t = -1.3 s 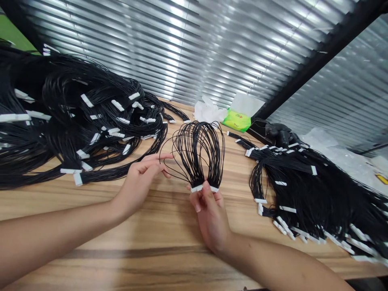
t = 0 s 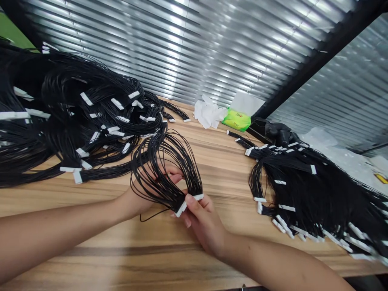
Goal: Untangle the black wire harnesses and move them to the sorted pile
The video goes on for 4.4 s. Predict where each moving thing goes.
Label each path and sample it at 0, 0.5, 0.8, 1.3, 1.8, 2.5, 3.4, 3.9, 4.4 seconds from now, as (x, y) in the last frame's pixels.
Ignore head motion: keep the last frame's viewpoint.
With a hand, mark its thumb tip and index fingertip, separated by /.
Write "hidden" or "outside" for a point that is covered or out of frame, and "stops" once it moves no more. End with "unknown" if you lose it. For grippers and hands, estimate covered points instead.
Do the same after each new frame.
black wire harness with white connectors: (167, 170) (168, 169) (168, 170) (165, 172) (160, 175) (163, 174) (164, 174) (171, 170) (191, 154)
left hand: (182, 174)/(178, 181) (180, 165)/(175, 170) (176, 163)/(175, 167) (180, 169)/(176, 173) (182, 176)/(181, 182) (184, 182)/(183, 189) (183, 181)/(182, 187) (183, 181)/(184, 181) (174, 168)/(167, 181)
right hand: (187, 195)/(179, 200) (189, 192)/(182, 198) (187, 191)/(180, 201) (186, 193)/(176, 198) (182, 198)/(176, 209) (183, 196)/(181, 209) (183, 199)/(182, 210) (187, 191)/(185, 201) (200, 178)/(197, 185)

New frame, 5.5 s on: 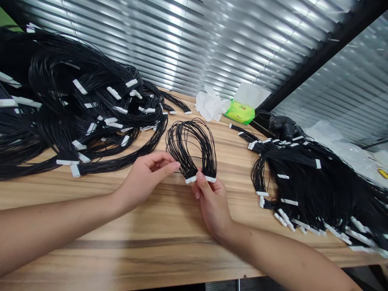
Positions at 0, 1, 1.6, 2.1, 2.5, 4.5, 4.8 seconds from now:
black wire harness with white connectors: (192, 149) (191, 151) (191, 151) (200, 145) (184, 153) (160, 173) (162, 173)
left hand: (180, 165)/(175, 170) (180, 166)/(174, 169) (181, 168)/(178, 174) (178, 160)/(174, 172) (176, 162)/(175, 162) (181, 170)/(181, 170) (181, 170)/(181, 170)
right hand: (198, 173)/(195, 182) (198, 173)/(195, 180) (200, 171)/(199, 185) (209, 170)/(207, 180) (203, 181)/(199, 193) (186, 196)/(177, 201) (183, 196)/(175, 197)

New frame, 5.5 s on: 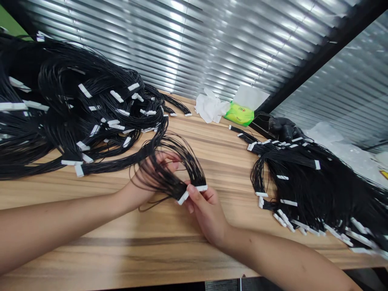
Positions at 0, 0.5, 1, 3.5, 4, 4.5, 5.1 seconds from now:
black wire harness with white connectors: (170, 167) (191, 148) (190, 148) (168, 165) (196, 147) (193, 149) (196, 150)
right hand: (189, 184)/(183, 187) (201, 170)/(199, 182) (198, 172)/(196, 180) (188, 187)/(181, 189) (203, 171)/(199, 180) (201, 173)/(197, 181) (205, 178)/(198, 181)

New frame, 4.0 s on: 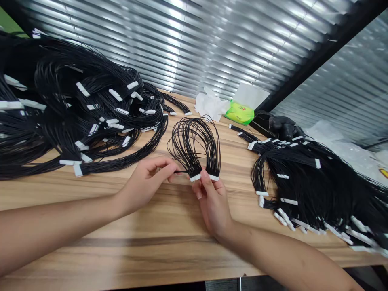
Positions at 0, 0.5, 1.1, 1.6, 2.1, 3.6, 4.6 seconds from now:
black wire harness with white connectors: (196, 146) (193, 148) (197, 149) (144, 196) (162, 179) (165, 170) (194, 148)
left hand: (177, 165)/(177, 178) (180, 166)/(176, 169) (168, 151)/(169, 162) unknown
right hand: (203, 170)/(199, 179) (201, 172)/(197, 180) (205, 177)/(199, 180) (189, 220)/(174, 222) (192, 200)/(179, 198) (188, 189)/(180, 191) (202, 170)/(201, 181)

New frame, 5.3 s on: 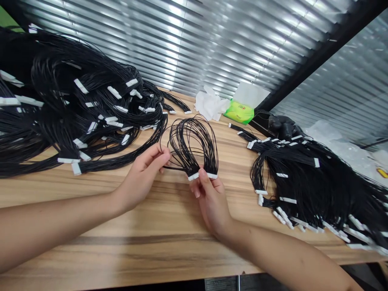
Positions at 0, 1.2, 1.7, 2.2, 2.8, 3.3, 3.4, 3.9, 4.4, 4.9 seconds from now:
black wire harness with white connectors: (194, 145) (138, 202) (174, 160) (165, 166) (161, 168) (165, 161) (163, 162) (192, 147) (193, 147) (189, 149)
right hand: (201, 168)/(200, 180) (191, 212)/(181, 220) (193, 184)/(186, 186) (188, 189)/(179, 191) (184, 190)/(176, 191) (186, 185)/(178, 187) (185, 186)/(177, 188) (202, 171)/(197, 178) (202, 172)/(199, 179) (198, 173)/(192, 176)

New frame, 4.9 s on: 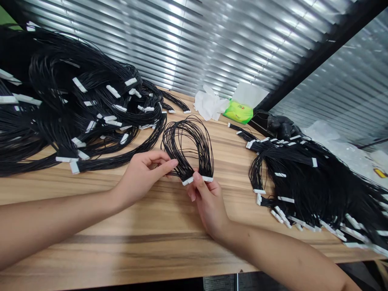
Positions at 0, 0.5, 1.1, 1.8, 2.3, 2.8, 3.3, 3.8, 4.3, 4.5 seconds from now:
left hand: (178, 161)/(173, 170) (177, 161)/(171, 164) (176, 162)/(169, 169) (178, 164)/(175, 164) (179, 163)/(174, 166) (165, 152)/(161, 160) (173, 154)/(169, 159) (178, 163)/(176, 165) (179, 165)/(175, 167) (178, 165)/(172, 170)
right hand: (196, 172)/(191, 175) (196, 172)/(190, 175) (195, 173)/(191, 177) (197, 172)/(195, 183) (197, 171)/(192, 179) (200, 169)/(197, 178) (198, 170)/(194, 177) stops

